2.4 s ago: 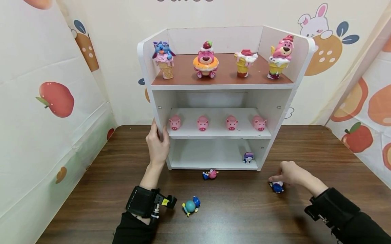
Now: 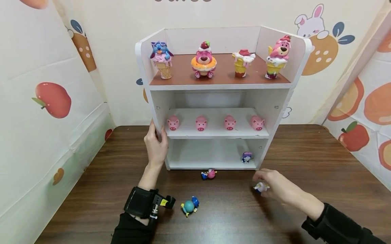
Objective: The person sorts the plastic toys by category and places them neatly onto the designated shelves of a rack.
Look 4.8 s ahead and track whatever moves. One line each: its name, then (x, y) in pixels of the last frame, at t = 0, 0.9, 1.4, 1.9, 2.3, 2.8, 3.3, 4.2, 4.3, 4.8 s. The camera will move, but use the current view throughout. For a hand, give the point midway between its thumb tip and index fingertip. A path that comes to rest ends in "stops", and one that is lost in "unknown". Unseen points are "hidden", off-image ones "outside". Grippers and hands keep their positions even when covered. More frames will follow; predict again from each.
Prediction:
small figurine with white hat: (261, 188) (262, 191) (263, 190) (263, 192) (261, 192) (254, 187) (237, 173) (227, 158) stops
right hand: (259, 190) (259, 188) (263, 191) (268, 190) (263, 193) (255, 189) (238, 173) (227, 158) stops

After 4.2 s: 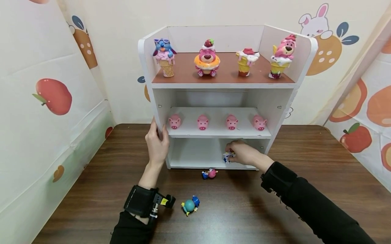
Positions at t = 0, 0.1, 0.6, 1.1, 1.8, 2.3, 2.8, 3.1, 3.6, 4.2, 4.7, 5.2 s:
small figurine with pink hat: (210, 174) (210, 174) (210, 174) (210, 174) (210, 174) (210, 174) (209, 175) (208, 176) (211, 177) (212, 170) (206, 159) (204, 154)
right hand: (228, 157) (228, 157) (227, 157) (226, 154) (218, 170) (213, 175) (212, 175) (212, 176) (212, 177) (209, 170) (204, 160) (202, 155)

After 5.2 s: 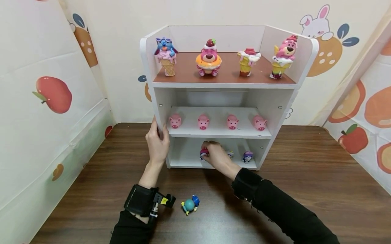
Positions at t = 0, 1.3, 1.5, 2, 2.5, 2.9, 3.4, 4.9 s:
left hand: (162, 118) (162, 120) (162, 120) (162, 119) (162, 119) (162, 119) (162, 120) (163, 140)
right hand: (202, 155) (202, 150) (205, 149) (228, 146) (280, 124) (287, 118) (278, 117) (277, 119)

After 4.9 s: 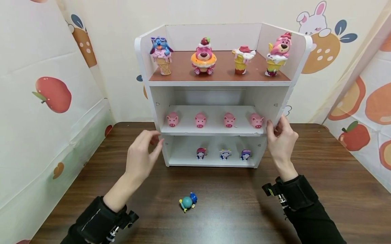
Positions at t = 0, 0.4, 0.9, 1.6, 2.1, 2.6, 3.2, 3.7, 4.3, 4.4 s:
small figurine with teal hat: (188, 202) (188, 202) (188, 202) (190, 204) (190, 204) (191, 194) (193, 188) stops
left hand: (160, 139) (180, 167) (187, 193) (190, 206) (191, 206) (193, 198) (195, 187) (195, 187) (196, 191) (196, 191)

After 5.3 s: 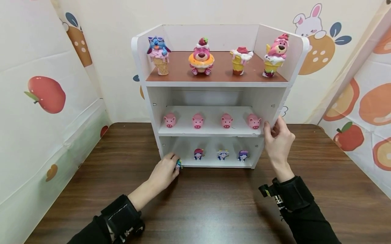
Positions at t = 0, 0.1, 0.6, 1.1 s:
small figurine with teal hat: (179, 165) (179, 161) (178, 156) (179, 156)
left hand: (178, 165) (177, 162) (174, 157) (174, 155)

